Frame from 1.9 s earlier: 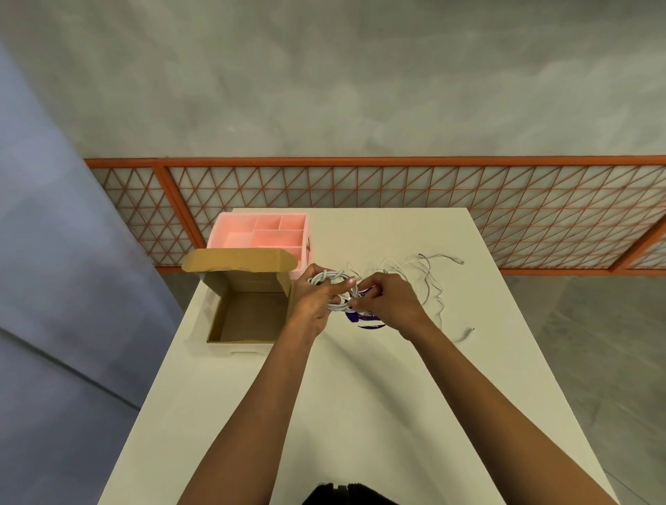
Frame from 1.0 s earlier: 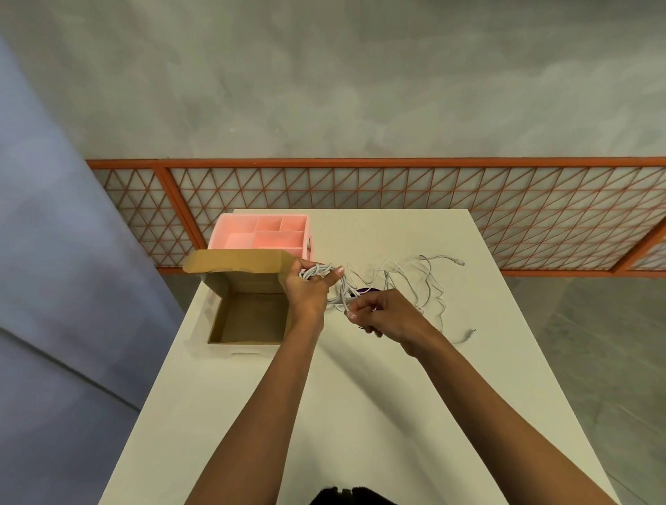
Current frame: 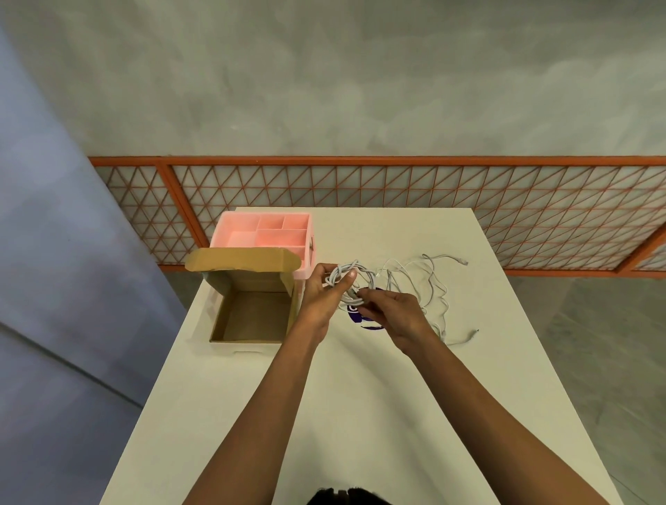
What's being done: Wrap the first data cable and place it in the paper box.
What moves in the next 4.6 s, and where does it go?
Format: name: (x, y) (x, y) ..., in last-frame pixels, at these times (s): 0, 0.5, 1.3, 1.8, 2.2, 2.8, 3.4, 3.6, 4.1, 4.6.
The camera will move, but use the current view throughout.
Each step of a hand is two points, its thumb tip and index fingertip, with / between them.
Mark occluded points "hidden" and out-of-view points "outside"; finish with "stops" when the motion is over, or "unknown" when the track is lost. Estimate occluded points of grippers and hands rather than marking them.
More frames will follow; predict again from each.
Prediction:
white data cable: (350, 283) (360, 283) (348, 296) (357, 298) (365, 296) (368, 300) (366, 303) (364, 304) (361, 304) (353, 298)
left hand: (354, 272)/(347, 269) (352, 280)/(368, 292) (358, 305)/(360, 307) (369, 312)/(369, 311) (375, 307)/(374, 306) (365, 306)/(359, 306) (360, 305)/(357, 306) (360, 301)/(358, 305) (359, 304)/(357, 309) (333, 288)/(354, 298)
right hand: (361, 293)/(358, 296) (366, 290)/(371, 293) (375, 299)/(391, 293) (380, 287)/(396, 287) (388, 301)/(385, 307) (366, 309)/(367, 311) (365, 312)/(369, 307) (366, 308)/(372, 310) (361, 310)/(369, 308) (363, 306)/(361, 297)

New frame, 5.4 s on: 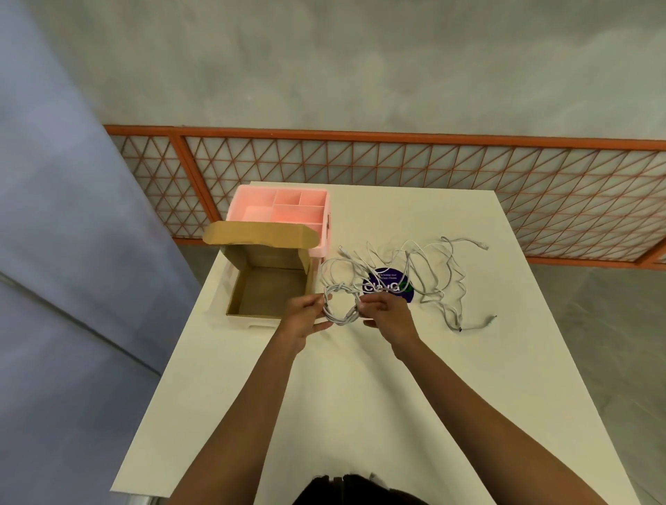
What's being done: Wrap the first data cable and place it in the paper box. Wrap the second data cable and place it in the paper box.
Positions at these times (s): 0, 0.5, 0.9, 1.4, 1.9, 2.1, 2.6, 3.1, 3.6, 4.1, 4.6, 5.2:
white data cable: (341, 304) (271, 296) (254, 298) (251, 304) stops
white data cable: hidden hidden hidden hidden hidden hidden (372, 278) (367, 262) (358, 258) (370, 239) (348, 273) (368, 252)
left hand: (324, 299)/(332, 298) (241, 298)/(243, 297) (226, 304)/(225, 305) (226, 304)/(224, 303) (327, 290)/(330, 293) (351, 289)/(353, 278) (365, 282)/(364, 286) (362, 240)/(363, 251) (360, 237)/(366, 225) (358, 238)/(374, 250) (334, 232)/(343, 223) (363, 249)/(378, 262)
right hand: (358, 305)/(358, 302) (284, 299)/(287, 297) (265, 296)/(271, 295) (270, 298)/(273, 305) (370, 291)/(368, 294) (398, 284)/(392, 285) (389, 295)/(386, 287) (376, 266)/(377, 268) (383, 250)/(390, 226) (388, 231)/(386, 239) (367, 287)/(361, 300) (382, 221)/(384, 228)

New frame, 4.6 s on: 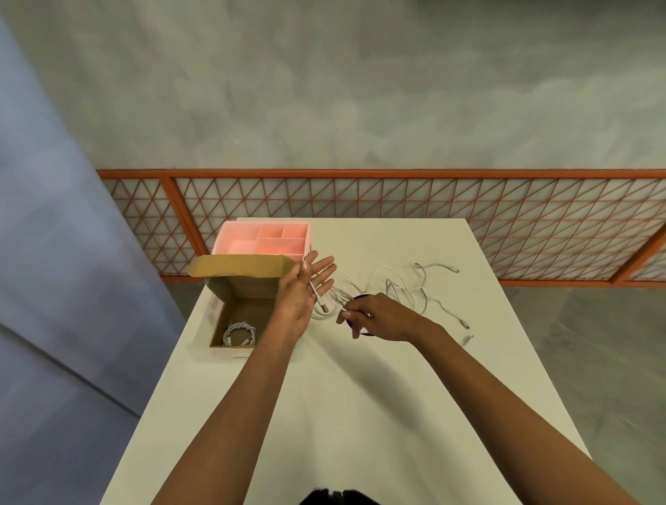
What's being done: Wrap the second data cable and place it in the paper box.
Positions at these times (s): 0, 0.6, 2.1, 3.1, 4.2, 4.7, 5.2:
white data cable: (327, 298) (343, 277) (330, 284) (344, 285) (332, 291) (335, 291) (351, 300)
left hand: (312, 260)/(321, 252) (338, 274)/(353, 285) (325, 265)/(327, 251) (336, 271)/(341, 284) (328, 264)/(338, 251) (341, 277)/(343, 264) (356, 292)/(377, 294)
right hand: (345, 310)/(340, 324) (354, 248)/(357, 254) (350, 275)/(353, 288) (361, 271)/(348, 288) (350, 302)/(350, 322) (344, 286)/(366, 307) (357, 249)/(363, 254)

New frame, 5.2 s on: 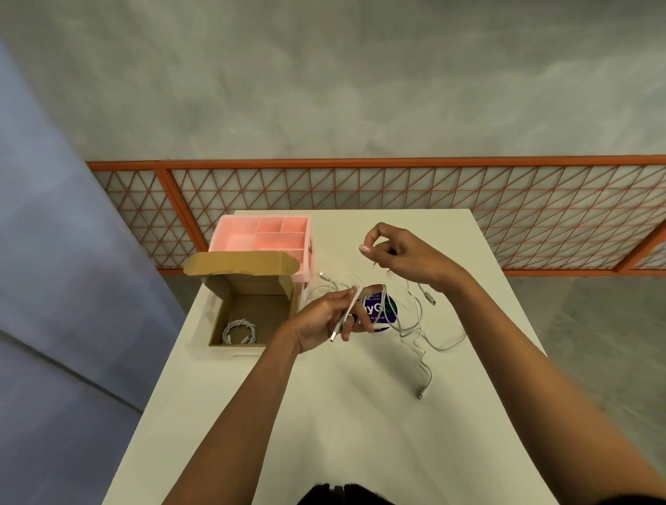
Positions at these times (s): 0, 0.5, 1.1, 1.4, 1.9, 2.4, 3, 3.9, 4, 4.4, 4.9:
white data cable: (354, 300) (354, 296) (355, 287) (353, 281) (357, 287) (354, 287) (358, 289) (345, 290) (346, 291) (350, 291) (357, 295)
left hand: (359, 292)/(380, 292) (353, 277)/(354, 293) (341, 274)/(338, 291) (339, 264)/(339, 276) (341, 263)/(336, 286) (339, 263)/(335, 284) (347, 269)/(342, 292) (328, 269)/(327, 291) (329, 268)/(327, 291) (343, 280)/(344, 299) (350, 279)/(342, 301)
right hand: (360, 247)/(366, 252) (365, 255)/(360, 275) (367, 273)/(372, 291) (367, 296)/(359, 288) (372, 288)/(362, 291) (376, 283)/(370, 287) (361, 278)/(356, 279) (356, 314)/(365, 290) (356, 315)/(359, 303) (357, 257)/(354, 261) (381, 242)/(376, 245)

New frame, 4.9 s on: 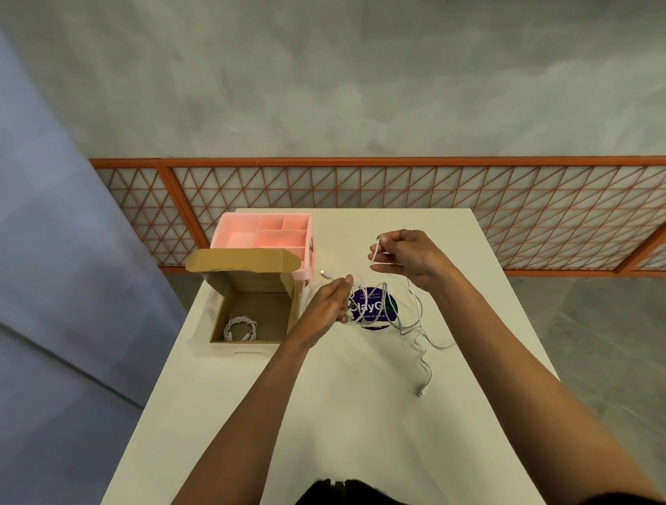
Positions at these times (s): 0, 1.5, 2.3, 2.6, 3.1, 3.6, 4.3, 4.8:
white data cable: (358, 293) (352, 294) (351, 300) (349, 299) (344, 297) (341, 298) (336, 295) (352, 298)
left hand: (351, 276)/(343, 298) (352, 277)/(355, 286) (352, 284)/(359, 287) (351, 281)/(355, 289) (346, 278)/(348, 286) (341, 281)/(344, 287) (332, 276)/(340, 289) (348, 280)/(352, 295)
right hand: (382, 240)/(377, 243) (372, 277)/(372, 278) (350, 278)/(348, 291) (362, 281)/(353, 292) (349, 309)/(359, 320) (358, 324)/(361, 316) (386, 284)/(379, 280) (394, 257)/(388, 266)

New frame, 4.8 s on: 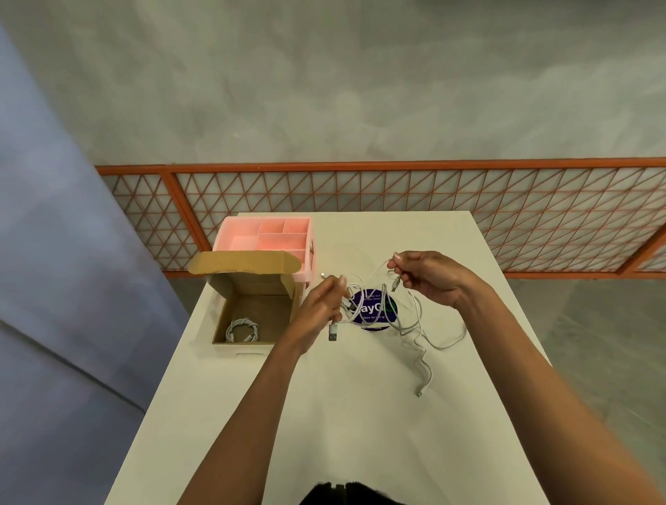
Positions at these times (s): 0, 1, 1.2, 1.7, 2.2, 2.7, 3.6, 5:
left hand: (346, 280)/(350, 295) (360, 280)/(363, 281) (354, 278)/(357, 280) (344, 274)/(344, 280) (344, 279)/(349, 282) (346, 281)/(349, 281) (368, 291)/(370, 289) (359, 283)/(352, 289)
right hand: (391, 258)/(386, 266) (354, 300)/(352, 295) (358, 284)/(352, 292) (358, 305)/(360, 294) (366, 286)/(351, 290) (381, 279)/(368, 281) (388, 268)/(378, 272) (359, 306)/(353, 304)

